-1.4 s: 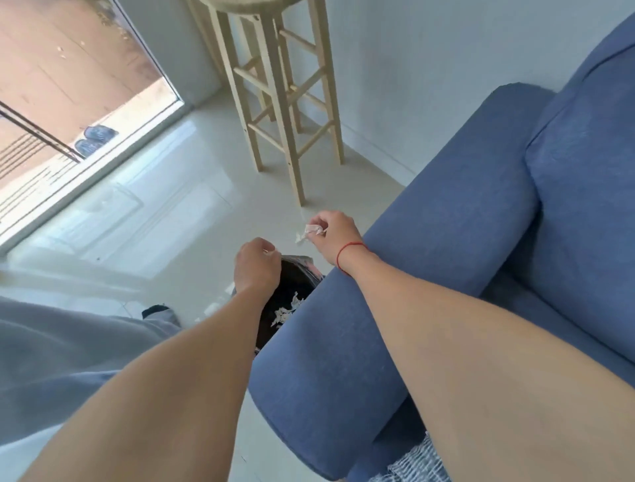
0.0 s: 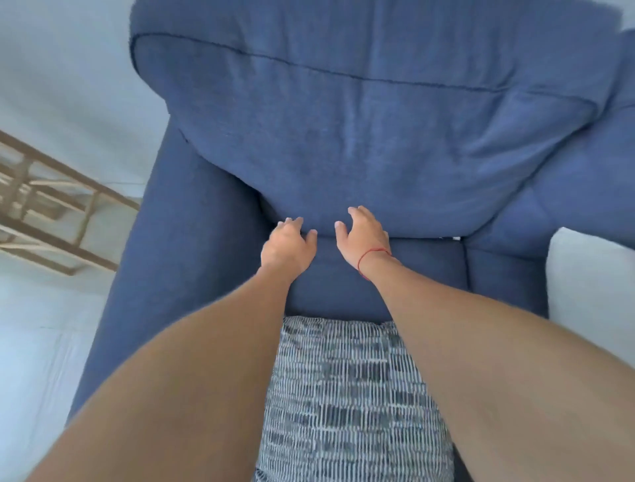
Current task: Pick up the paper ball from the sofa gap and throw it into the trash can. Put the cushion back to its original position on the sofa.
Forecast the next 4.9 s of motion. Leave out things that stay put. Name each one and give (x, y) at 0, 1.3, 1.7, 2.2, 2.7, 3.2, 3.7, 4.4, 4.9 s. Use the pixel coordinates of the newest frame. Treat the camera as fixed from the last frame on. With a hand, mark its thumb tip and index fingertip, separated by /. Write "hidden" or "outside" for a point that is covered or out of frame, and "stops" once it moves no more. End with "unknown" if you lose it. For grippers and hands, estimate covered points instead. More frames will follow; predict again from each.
crumpled white paper ball: (456, 238) hidden hidden (480, 245) (426, 233) (176, 267) outside hidden hidden
small white paper ball: hidden hidden hidden (441, 244) (380, 252) (168, 284) outside hidden hidden
left hand: (313, 229)/(299, 217) (452, 251)/(442, 234) (451, 254)/(437, 236) (452, 256)/(443, 244) (386, 250)/(377, 244) (165, 284)/(171, 283) outside (39, 352)/(41, 347) (247, 268)/(236, 253)
right hand: (342, 221)/(351, 216) (460, 251)/(448, 242) (463, 253)/(451, 239) (469, 257)/(466, 253) (414, 233)/(414, 236) (191, 254)/(199, 255) (26, 369)/(31, 361) (89, 315)/(87, 296) (292, 259)/(300, 247)

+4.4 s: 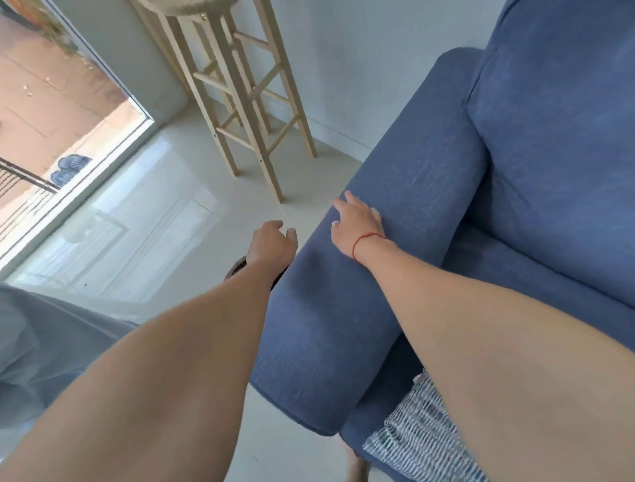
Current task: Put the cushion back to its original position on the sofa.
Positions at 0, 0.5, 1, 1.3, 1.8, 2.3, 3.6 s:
blue and white patterned cushion: (422, 442) (422, 442) (449, 414) (445, 417) (481, 368) (565, 269) (583, 252)
left hand: (291, 228)/(282, 224) (506, 248)/(484, 228) (525, 373)/(479, 322) (525, 392)/(461, 310) (563, 322)/(539, 301) (633, 261)/(601, 204) (621, 241)/(585, 187)
right hand: (338, 218)/(334, 201) (558, 263)/(559, 254) (597, 400)/(625, 398) (574, 420)/outside (626, 367)/outside outside outside

